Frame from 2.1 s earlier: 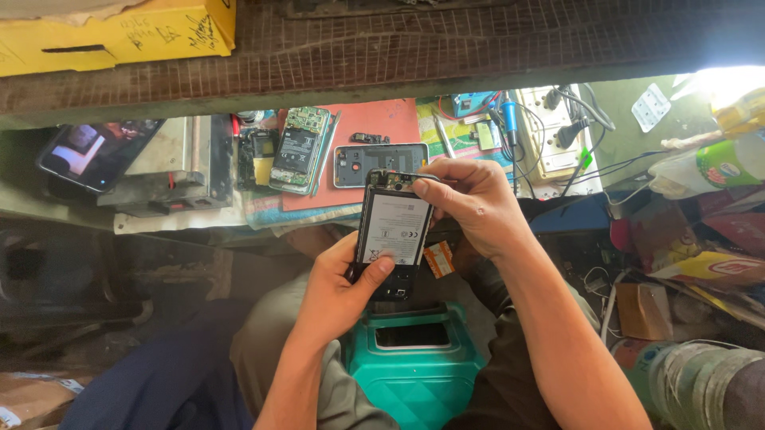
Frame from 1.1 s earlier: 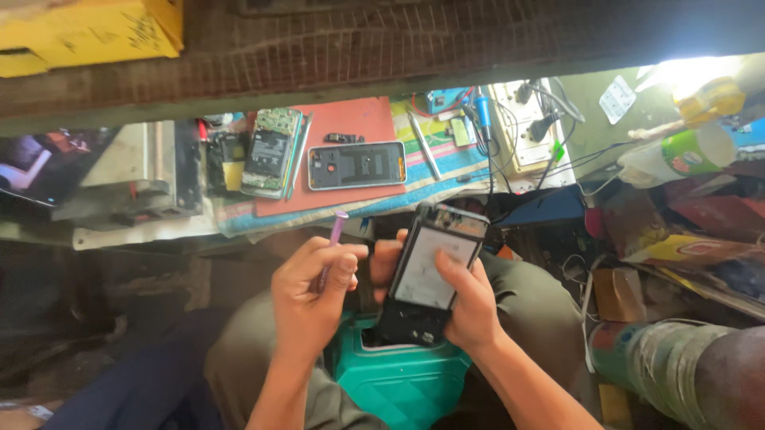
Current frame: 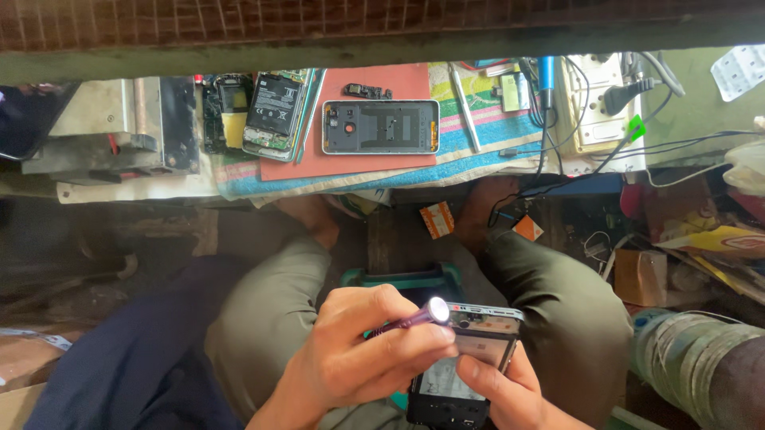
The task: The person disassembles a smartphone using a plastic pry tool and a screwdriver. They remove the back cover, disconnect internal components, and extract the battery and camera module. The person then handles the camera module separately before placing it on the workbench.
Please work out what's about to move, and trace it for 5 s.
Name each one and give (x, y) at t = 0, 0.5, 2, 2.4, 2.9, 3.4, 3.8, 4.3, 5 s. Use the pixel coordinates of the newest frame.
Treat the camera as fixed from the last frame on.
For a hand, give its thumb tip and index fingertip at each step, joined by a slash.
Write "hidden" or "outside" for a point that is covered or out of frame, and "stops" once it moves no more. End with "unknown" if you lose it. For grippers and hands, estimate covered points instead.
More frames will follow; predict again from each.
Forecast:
opened black smartphone with white battery: (464, 364) (478, 358) (466, 341) (467, 352) (468, 357) (471, 355) (506, 310) (475, 304) (467, 316)
purple screwdriver: (410, 320) (398, 327) (420, 288) (402, 276) (392, 264) (396, 263) (283, 127) (333, 95) (375, 69)
small green circuit board: (480, 321) hidden hidden (483, 304) (478, 293) (480, 292) (539, 242) (504, 236) (491, 247)
left hand: (450, 351)/(443, 335) (452, 364)/(428, 335) (425, 339)/(405, 324) (435, 345)/(406, 318) (443, 342)/(411, 298) (447, 337)/(413, 296) (326, 176)/(337, 144) (381, 56)/(392, 41) (318, 93)/(306, 93)
right hand: (473, 367)/(452, 327) (463, 375)/(450, 324) (446, 348)/(436, 310) (474, 351)/(438, 322) (476, 341)/(429, 308) (478, 341)/(430, 306) (520, 285)/(483, 245) (491, 275)/(462, 239) (480, 288)/(445, 257)

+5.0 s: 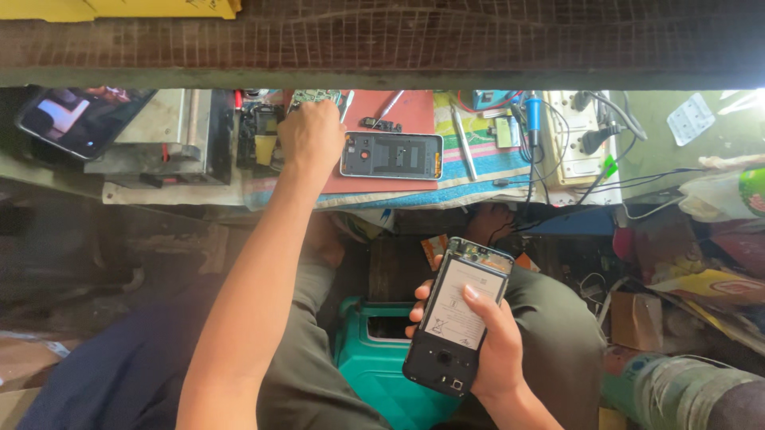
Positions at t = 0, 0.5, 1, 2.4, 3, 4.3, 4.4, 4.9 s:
opened black smartphone with white battery: (459, 317) (450, 323) (461, 319) (489, 330) (500, 325) (493, 335) stops
silver pen-shaped pry tool: (464, 143) (464, 143) (473, 165) (439, 317) (454, 319) (427, 307) (424, 304) (432, 300)
small green circuit board: (482, 256) (471, 260) (487, 259) (516, 289) (524, 294) (527, 286) (528, 285) (531, 296)
left hand: (338, 125)/(328, 124) (363, 111)/(361, 102) (460, 151)/(460, 154) (437, 331)/(415, 321) (443, 330)/(450, 288) (425, 323)/(407, 309) (422, 324)/(400, 309) (425, 323)/(394, 311)
right hand: (471, 290)/(441, 265) (460, 293)/(429, 264) (475, 291)/(445, 261) (495, 322)/(471, 281) (497, 325)/(478, 279) (515, 321)/(474, 285) (517, 320)/(473, 287) (513, 329)/(472, 286)

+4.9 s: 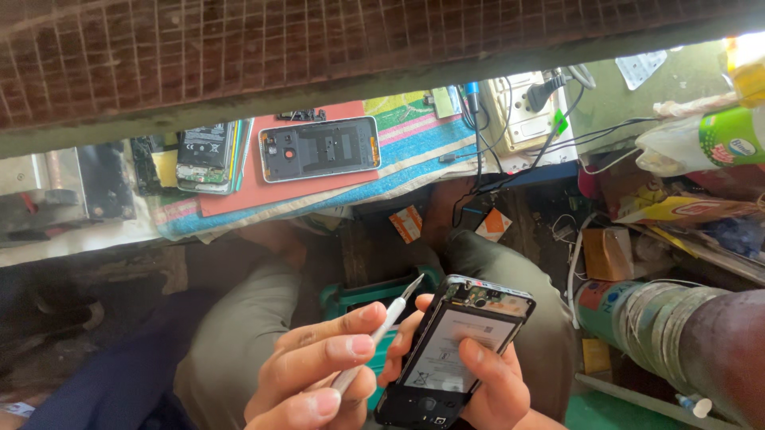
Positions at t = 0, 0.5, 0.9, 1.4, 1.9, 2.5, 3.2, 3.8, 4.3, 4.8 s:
opened black smartphone with white battery: (454, 351) (454, 353) (451, 348) (445, 344) (443, 341) (445, 337) (449, 336) stops
silver pen-shaped pry tool: (368, 346) (367, 334) (397, 346) (410, 340) (400, 335) (395, 327) (398, 334) (402, 335) (403, 348) (399, 348)
small green circuit board: (490, 299) (489, 306) (476, 305) (465, 302) (462, 285) (466, 288) (467, 299) (471, 285) (475, 298) (471, 300)
left hand: (369, 368)/(322, 372) (370, 358)/(325, 373) (408, 315)/(414, 304) (403, 331)/(434, 307) (393, 314)/(411, 291) (410, 322)/(406, 288) (406, 325)/(395, 300) (401, 330)/(392, 308) (397, 327)/(423, 298) (400, 329)/(403, 312)
right hand: (473, 343)/(425, 295) (468, 350)/(421, 299) (458, 349)/(437, 307) (451, 349)/(442, 308) (451, 331)/(431, 298) (454, 334)/(438, 300) (452, 344)/(451, 309) (464, 336)/(453, 302) (455, 340)/(453, 302) (454, 342)/(449, 313)

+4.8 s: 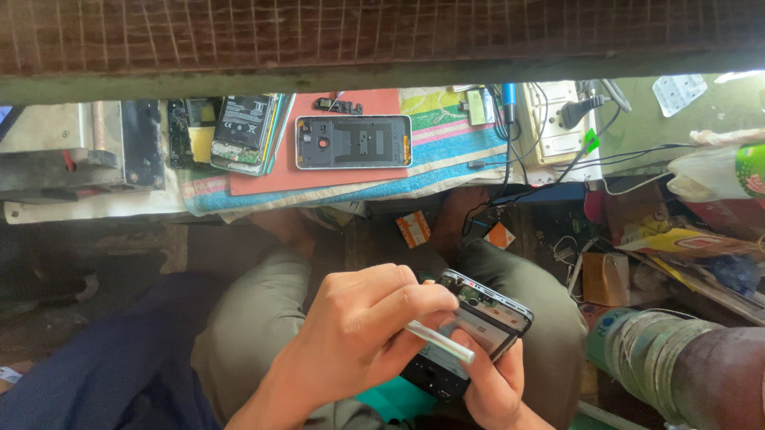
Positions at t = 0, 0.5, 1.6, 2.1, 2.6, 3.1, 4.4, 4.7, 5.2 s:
silver pen-shaped pry tool: (435, 338) hidden (436, 365) (433, 362) (411, 341) (414, 342) (412, 349) (380, 287) (402, 288)
small green circuit board: (488, 305) (504, 297) (498, 307) (495, 306) (479, 302) (487, 292) (490, 289) (489, 305) (485, 286)
left hand: (435, 320)/(444, 303) (441, 316)/(469, 288) (452, 319)/(450, 290) (447, 326)/(446, 294) (429, 320)/(414, 294) (420, 325)/(423, 302) (451, 316)/(437, 299) (442, 298)/(437, 286) (447, 297)/(435, 287)
right hand: (467, 344)/(465, 315) (478, 338)/(472, 294) (474, 341)/(472, 305) (471, 340)/(463, 308) (462, 342)/(456, 314) (471, 335)/(462, 303) (477, 315)/(460, 298) (471, 324)/(462, 303) (474, 313)/(463, 291)

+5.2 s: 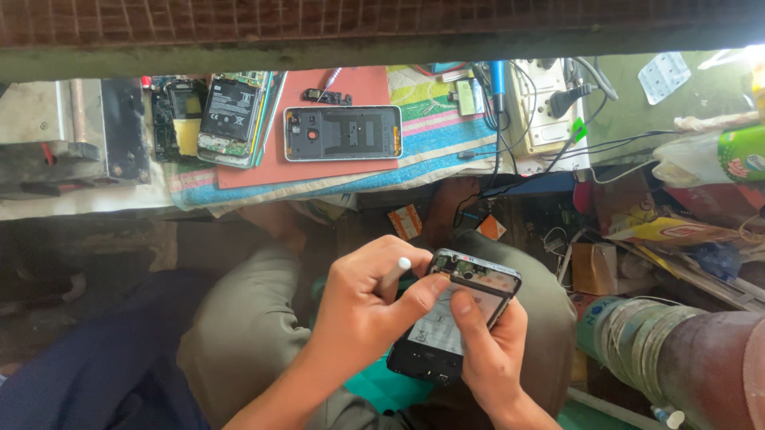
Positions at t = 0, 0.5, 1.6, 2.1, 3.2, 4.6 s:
opened black smartphone with white battery: (454, 317) (427, 343) (378, 349) (378, 358) (380, 358) (388, 357)
silver pen-shaped pry tool: (393, 276) (391, 292) (364, 315) stops
small green circuit board: (476, 272) (458, 287) (408, 305) (410, 313) (413, 316) (418, 320)
left hand: (438, 283)/(426, 274) (425, 287)/(422, 294) (387, 318)/(385, 314) (391, 317)/(389, 322) (394, 318)/(393, 323) (398, 322)/(398, 320)
right hand: (466, 300)/(454, 278) (468, 302)/(464, 258) (421, 323)/(428, 299) (424, 324)/(431, 307) (429, 338)/(437, 307) (439, 341)/(445, 312)

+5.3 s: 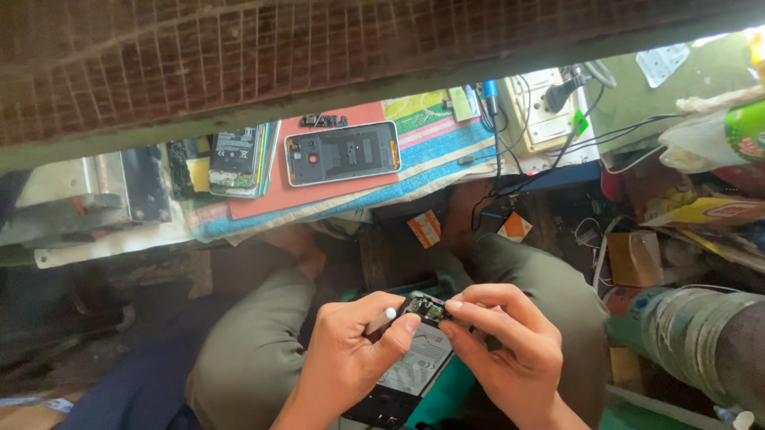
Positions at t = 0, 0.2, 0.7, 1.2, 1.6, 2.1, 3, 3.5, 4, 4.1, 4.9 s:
opened black smartphone with white battery: (404, 362) (409, 356) (397, 183) (392, 124) (399, 125) stops
silver pen-shaped pry tool: (380, 320) (388, 314) (318, 142) (323, 109) (315, 115) (290, 111) hidden hidden hidden hidden hidden
small green circuit board: (428, 309) (436, 303) (491, 278) (485, 278) (460, 298) (452, 298) (400, 310) (407, 306) (407, 303) (411, 302) (406, 295)
left hand: (410, 320)/(413, 313) (412, 312)/(410, 308) (343, 148)/(350, 164) (343, 108)/(349, 120) (340, 120)/(345, 132) (303, 116)/(311, 112) (305, 85)/(301, 82) (318, 85)/(309, 81) (323, 71)/(319, 73) (322, 70)/(312, 67) (298, 79)/(302, 81)
right hand: (447, 327)/(455, 304) (465, 315)/(473, 299) (515, 287)/(525, 255) (505, 288)/(511, 264) (487, 294)/(482, 272) (468, 283)/(459, 254) (409, 304)/(395, 286) (414, 299)/(400, 270) (417, 300)/(404, 274) (420, 299)/(407, 276) (418, 291)/(410, 275)

